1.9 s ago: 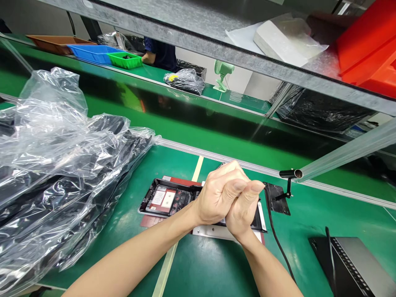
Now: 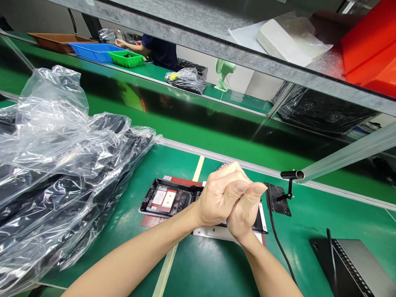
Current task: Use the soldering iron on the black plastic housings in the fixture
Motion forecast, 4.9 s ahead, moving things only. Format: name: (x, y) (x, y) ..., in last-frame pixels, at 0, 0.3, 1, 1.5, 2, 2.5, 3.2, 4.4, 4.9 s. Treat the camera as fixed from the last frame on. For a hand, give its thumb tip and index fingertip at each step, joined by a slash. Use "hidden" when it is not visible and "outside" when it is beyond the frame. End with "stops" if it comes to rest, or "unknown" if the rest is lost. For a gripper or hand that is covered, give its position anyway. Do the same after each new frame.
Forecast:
left hand: (247, 185)/(253, 199) (248, 184)/(254, 198) (248, 184)/(253, 197) (248, 184)/(253, 198) (249, 185)/(254, 199) (248, 184)/(254, 198) (247, 185)/(254, 197) (205, 204)/(197, 204) (205, 204)/(198, 204)
right hand: (254, 187)/(237, 202) (255, 187)/(236, 201) (255, 188)/(236, 200) (254, 187)/(235, 200) (256, 187)/(235, 201) (253, 186)/(236, 203) (255, 186)/(230, 200) (266, 183)/(232, 202) (263, 183)/(231, 203)

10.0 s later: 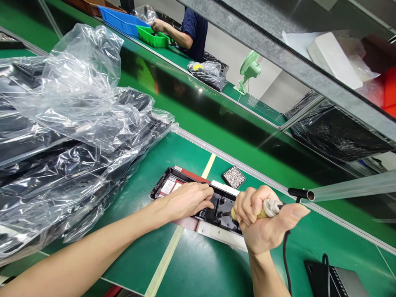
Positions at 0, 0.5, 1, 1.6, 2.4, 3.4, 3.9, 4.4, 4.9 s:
soldering iron with yellowish handle: (258, 210) (258, 211) (258, 211) (258, 211) (258, 211) (258, 212) (261, 213) (271, 208) (264, 198)
right hand: (313, 207)/(257, 214) (313, 208)/(257, 215) (311, 206)/(257, 214) (310, 206)/(256, 215) (313, 208)/(258, 215) (312, 206)/(256, 214) (317, 202)/(262, 218) (358, 203)/(286, 215) (320, 182)/(272, 199)

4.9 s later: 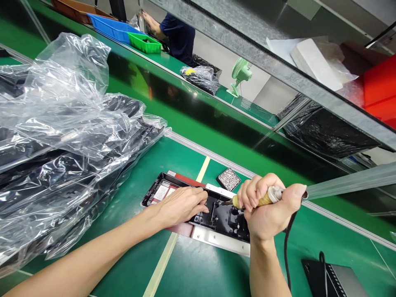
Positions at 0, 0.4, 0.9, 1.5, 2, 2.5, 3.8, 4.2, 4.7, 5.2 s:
soldering iron with yellowish handle: (255, 199) (251, 195) (253, 192) (255, 190) (254, 190) (254, 189) (262, 186) (263, 186) hidden hidden
left hand: (208, 207)/(199, 207) (208, 207)/(199, 207) (208, 206)/(199, 208) (207, 207)/(199, 208) (206, 206)/(200, 207) (207, 206)/(199, 207) (206, 201)/(198, 208) (230, 171)/(227, 178) (279, 173)/(286, 176) (280, 178)/(273, 185)
right hand: (306, 181)/(262, 200) (297, 178)/(257, 196) (289, 174)/(254, 192) (277, 171)/(250, 184) (274, 169)/(251, 186) (281, 168)/(256, 186) (276, 172)/(254, 190) (274, 171)/(254, 191) (265, 170)/(249, 192) (272, 170)/(252, 192)

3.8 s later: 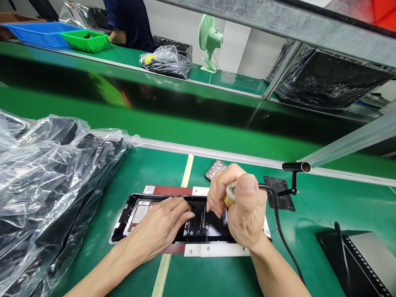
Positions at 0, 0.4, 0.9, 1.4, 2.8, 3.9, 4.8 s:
soldering iron with yellowish handle: (228, 198) (230, 198) hidden hidden (224, 188) (220, 188) (221, 187)
left hand: (190, 212)/(186, 219) (195, 179)/(199, 185) (237, 182)/(263, 171) (241, 192)/(250, 186) (244, 194)/(254, 183) (244, 193)/(255, 183) (241, 190)/(253, 181)
right hand: (243, 174)/(222, 203) (239, 173)/(221, 205) (230, 172)/(219, 206) (240, 170)/(225, 202) (241, 180)/(220, 196) (235, 179)/(222, 198) (234, 180)/(218, 201)

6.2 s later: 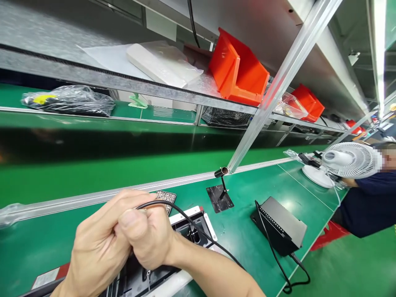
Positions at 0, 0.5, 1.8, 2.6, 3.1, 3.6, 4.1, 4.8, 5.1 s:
right hand: (116, 217)/(138, 236) (108, 223)/(135, 239) (135, 201)/(142, 222) (137, 202)/(141, 225) (135, 204)/(137, 228) (132, 205)/(140, 228) (133, 205)/(141, 227) (132, 205)/(141, 227) (132, 205)/(138, 228)

